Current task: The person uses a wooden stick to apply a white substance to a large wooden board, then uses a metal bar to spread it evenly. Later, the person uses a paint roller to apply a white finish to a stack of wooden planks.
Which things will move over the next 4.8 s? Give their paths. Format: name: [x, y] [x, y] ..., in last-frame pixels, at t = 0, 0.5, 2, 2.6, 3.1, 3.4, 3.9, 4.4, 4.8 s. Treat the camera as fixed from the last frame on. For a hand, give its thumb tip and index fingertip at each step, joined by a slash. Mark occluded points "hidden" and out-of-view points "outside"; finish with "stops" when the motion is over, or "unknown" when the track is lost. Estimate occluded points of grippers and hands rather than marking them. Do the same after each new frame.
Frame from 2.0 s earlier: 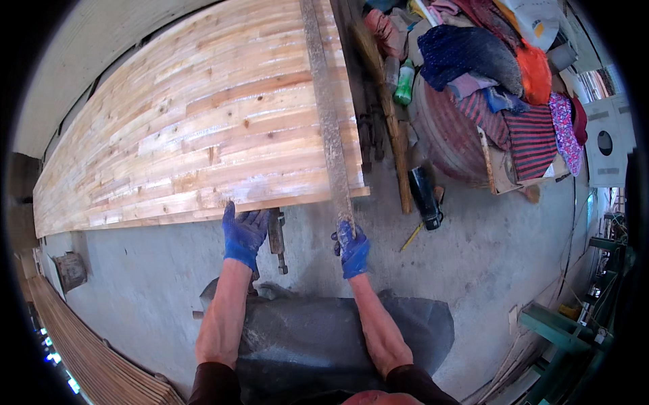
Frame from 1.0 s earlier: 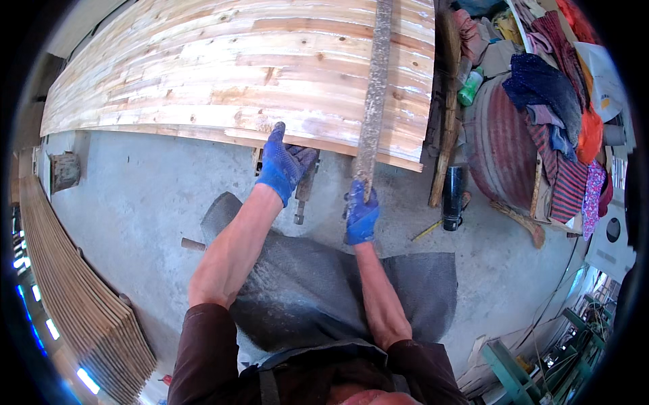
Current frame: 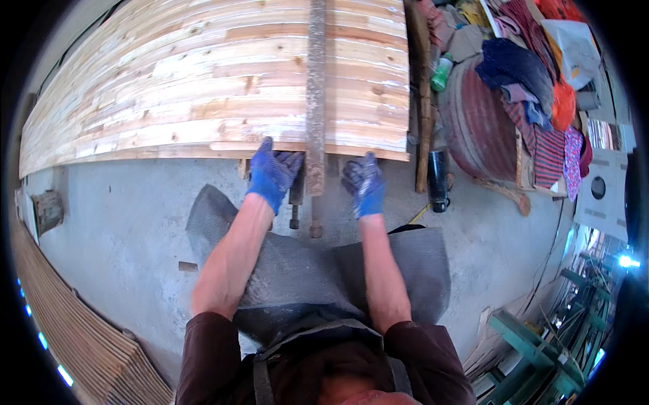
long metal bar clamp: [315, 99] [315, 99] [309, 77] [310, 106] [311, 104] [314, 104] [309, 91] [308, 96] [307, 96]
short wooden edge strip: [304, 147] [308, 146] [308, 148] [310, 147] [314, 146] stops
left hand: [266, 137]/[284, 142] [287, 138]/[295, 140] [295, 138]/[303, 142] [290, 133]/[299, 137] [288, 131]/[300, 137] [288, 132]/[297, 136] [281, 129]/[298, 138] stops
right hand: [367, 156]/[358, 157] [371, 140]/[370, 144] [305, 226]/[299, 228] [312, 225]/[305, 224] [319, 221]/[299, 222] [315, 226]/[299, 222] [314, 217]/[300, 219] stops

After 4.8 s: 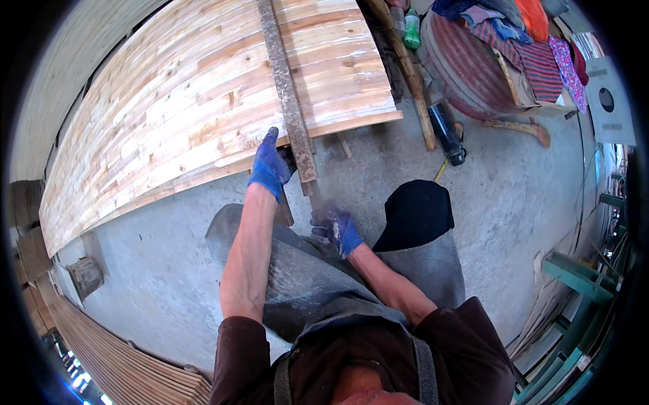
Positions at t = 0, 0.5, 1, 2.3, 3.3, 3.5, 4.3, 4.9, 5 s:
long metal bar clamp: [286, 93] [290, 92] [289, 92] [285, 97] [285, 97] [285, 97] [300, 129] [292, 129] [295, 126]
left hand: [273, 128]/[295, 134] [277, 127]/[295, 132] [276, 128]/[295, 135] [280, 152]/[282, 148] [338, 122]/[348, 122] [340, 121]/[349, 120] [322, 190]/[320, 185] [335, 210]/[336, 203] [333, 208]/[334, 200]
right hand: [330, 200]/[315, 206] [331, 198]/[313, 206] [326, 202]/[312, 207] [390, 130]/[391, 133] [388, 103]/[388, 108] [390, 102]/[390, 109] [313, 216]/[317, 210] [306, 209]/[308, 205] [305, 208]/[306, 203]

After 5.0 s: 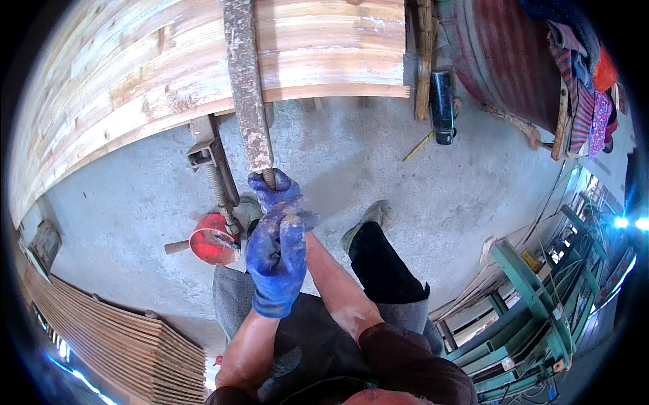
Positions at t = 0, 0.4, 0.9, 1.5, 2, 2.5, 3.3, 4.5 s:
long metal bar clamp: [244, 79] [239, 78] [237, 73] [249, 86] [261, 59] [315, 24] hidden hidden
red glue scoop with handle and brush: [214, 239] [214, 239] [214, 239] [214, 239] [214, 239] [221, 236] [243, 366] [307, 378]
left hand: [287, 226]/[289, 209] [297, 229]/[302, 210] [338, 239]/[338, 220] [367, 247]/[364, 221] [328, 271]/[320, 252] [181, 249]/[176, 234] [268, 383]/[271, 374] [361, 377]/[357, 374]
right hand: [253, 185]/[254, 176] [251, 187]/[249, 181] [250, 185]/[248, 187] [253, 189]/[252, 186] [281, 192]/[273, 185] [456, 264]/[454, 271] [269, 345]/[272, 333] [306, 378]/[306, 377]

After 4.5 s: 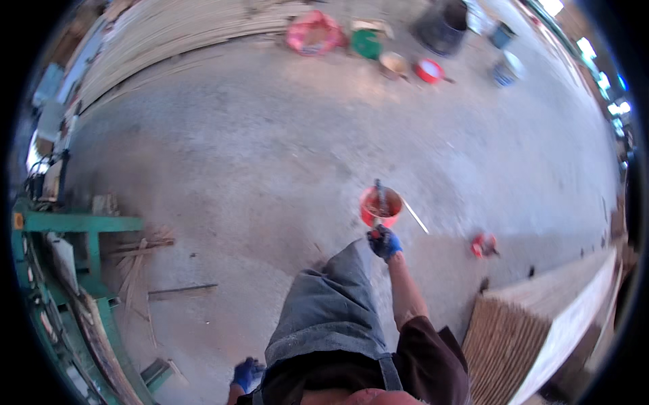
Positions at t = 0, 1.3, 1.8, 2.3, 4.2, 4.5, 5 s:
left hand: [248, 359]/[257, 360] [154, 118]/[156, 124] [128, 88]/[132, 88] [101, 95]/[104, 95] [59, 133]/[59, 134] [52, 143]/[53, 142] [53, 140]/[54, 139]
right hand: [381, 224]/[378, 228] [210, 48]/[214, 52] [151, 44]/[152, 45] [118, 58]/[119, 59] [64, 110]/[64, 111] [63, 114]/[63, 114] [56, 119]/[57, 118]

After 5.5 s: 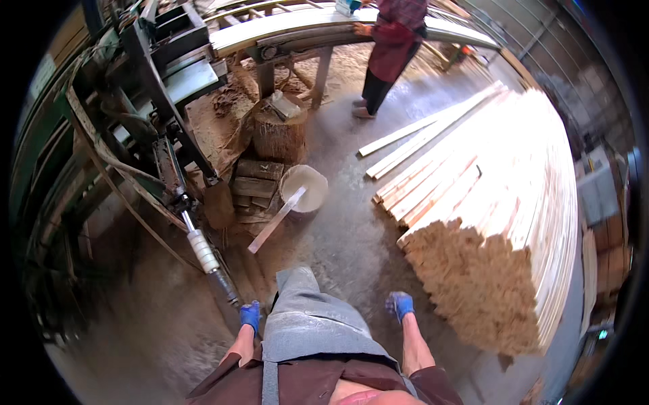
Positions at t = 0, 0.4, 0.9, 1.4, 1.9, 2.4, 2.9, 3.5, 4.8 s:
wooden stirring stick: [276, 221] [276, 221] [291, 213] [344, 181] [360, 150] [336, 158] [339, 159] [352, 149] [342, 164]
left hand: [256, 301]/[257, 306] [272, 213]/[259, 213] [285, 246]/[275, 250] [354, 169]/[363, 172] [346, 232]/[348, 229] [390, 247]/[392, 246] [389, 259]/[392, 255] [336, 231]/[341, 232] [302, 209]/[299, 219]
right hand: [391, 293]/[389, 297] [392, 225]/[389, 227] [419, 215]/[420, 221] [339, 188]/[338, 193] [368, 142]/[371, 146] [353, 146]/[357, 145] [360, 142]/[360, 136] [377, 123]/[374, 119] [363, 138]/[362, 138]

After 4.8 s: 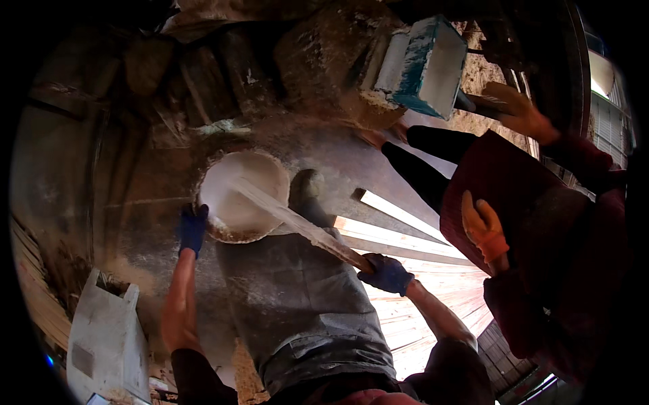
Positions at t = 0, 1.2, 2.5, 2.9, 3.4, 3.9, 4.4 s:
wooden stirring stick: [309, 231] [407, 300] [529, 215] [507, 220] [523, 194] [521, 217] [540, 201]
round bucket of white glue: [243, 195] [349, 338] hidden [614, 133] [618, 137] hidden [619, 122]
left hand: [204, 205]/[194, 203] [203, 347]/[184, 345] unknown
right hand: [362, 275]/[366, 258] [434, 309]/[421, 290] [528, 231]/[521, 219] [509, 231]/[501, 222] [524, 206]/[516, 195] [520, 236]/[517, 218] [538, 231]/[532, 212]

